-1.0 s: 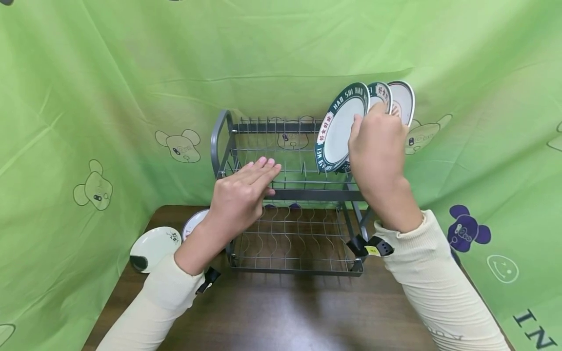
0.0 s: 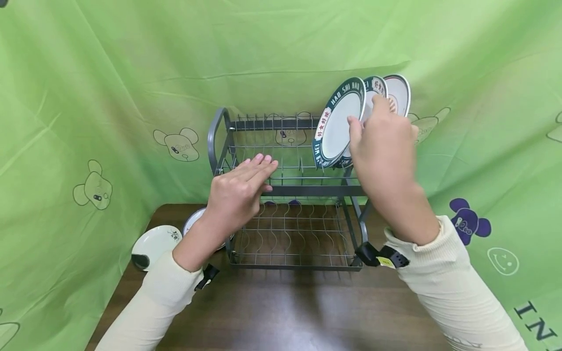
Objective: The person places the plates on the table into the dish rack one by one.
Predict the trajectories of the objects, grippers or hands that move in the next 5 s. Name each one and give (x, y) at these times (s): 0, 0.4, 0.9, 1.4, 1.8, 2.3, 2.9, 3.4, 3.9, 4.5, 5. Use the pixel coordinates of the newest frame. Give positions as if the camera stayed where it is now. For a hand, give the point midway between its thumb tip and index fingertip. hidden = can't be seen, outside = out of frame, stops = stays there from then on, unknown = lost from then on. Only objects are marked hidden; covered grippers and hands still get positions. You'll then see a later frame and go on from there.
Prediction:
white plate with orange sunburst: (194, 221) (194, 221) (194, 221) (194, 221) (194, 221) (194, 221) (214, 225) (214, 223) (202, 221) (177, 214) (180, 213)
left hand: (291, 171) (290, 172) (290, 173) (269, 183) (206, 204) (217, 244) (214, 242) (210, 243) (194, 242) (164, 232) (162, 223)
right hand: (378, 105) (406, 136) (393, 179) (395, 181) stops

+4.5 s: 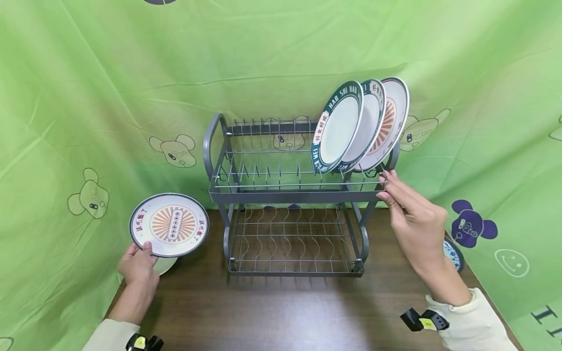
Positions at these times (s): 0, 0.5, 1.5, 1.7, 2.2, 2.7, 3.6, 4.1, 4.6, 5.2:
white plate with orange sunburst: (169, 225) (171, 225) (191, 227) (195, 226) (202, 225) (221, 228) (226, 234) (233, 238) (251, 234) (267, 234)
left hand: (161, 239) (159, 230) (176, 223) (179, 222) (186, 218) (199, 218) (217, 218) (229, 218) (241, 215) (252, 216)

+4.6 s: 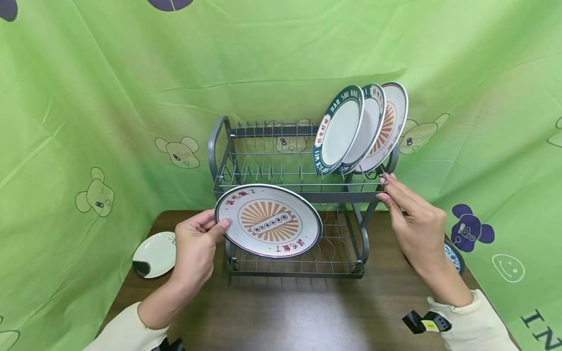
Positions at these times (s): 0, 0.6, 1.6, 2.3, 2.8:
white plate with orange sunburst: (268, 220) (280, 221) (295, 221) (299, 226) hidden
left hand: (245, 215) (256, 215) (269, 215) (273, 217) unknown
right hand: (395, 188) (399, 189) (368, 210) (353, 227) unknown

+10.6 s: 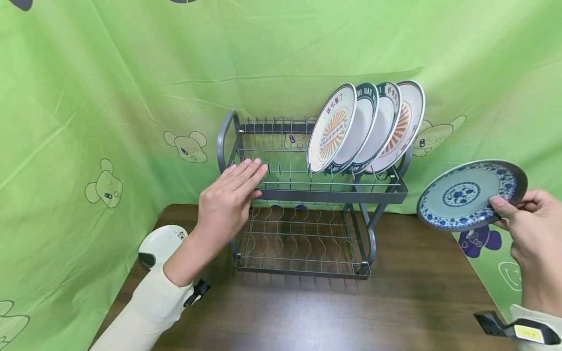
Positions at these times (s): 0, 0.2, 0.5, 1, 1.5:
blue floral plate: (471, 195) (472, 193) (473, 188) (443, 179) (408, 163)

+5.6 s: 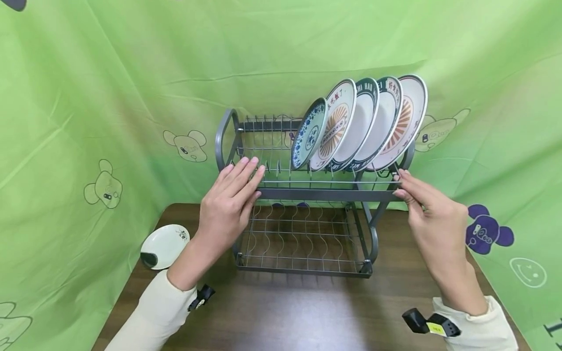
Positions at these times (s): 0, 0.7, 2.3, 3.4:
small white plate with dark green patch: (165, 247) (165, 247) hidden (164, 225)

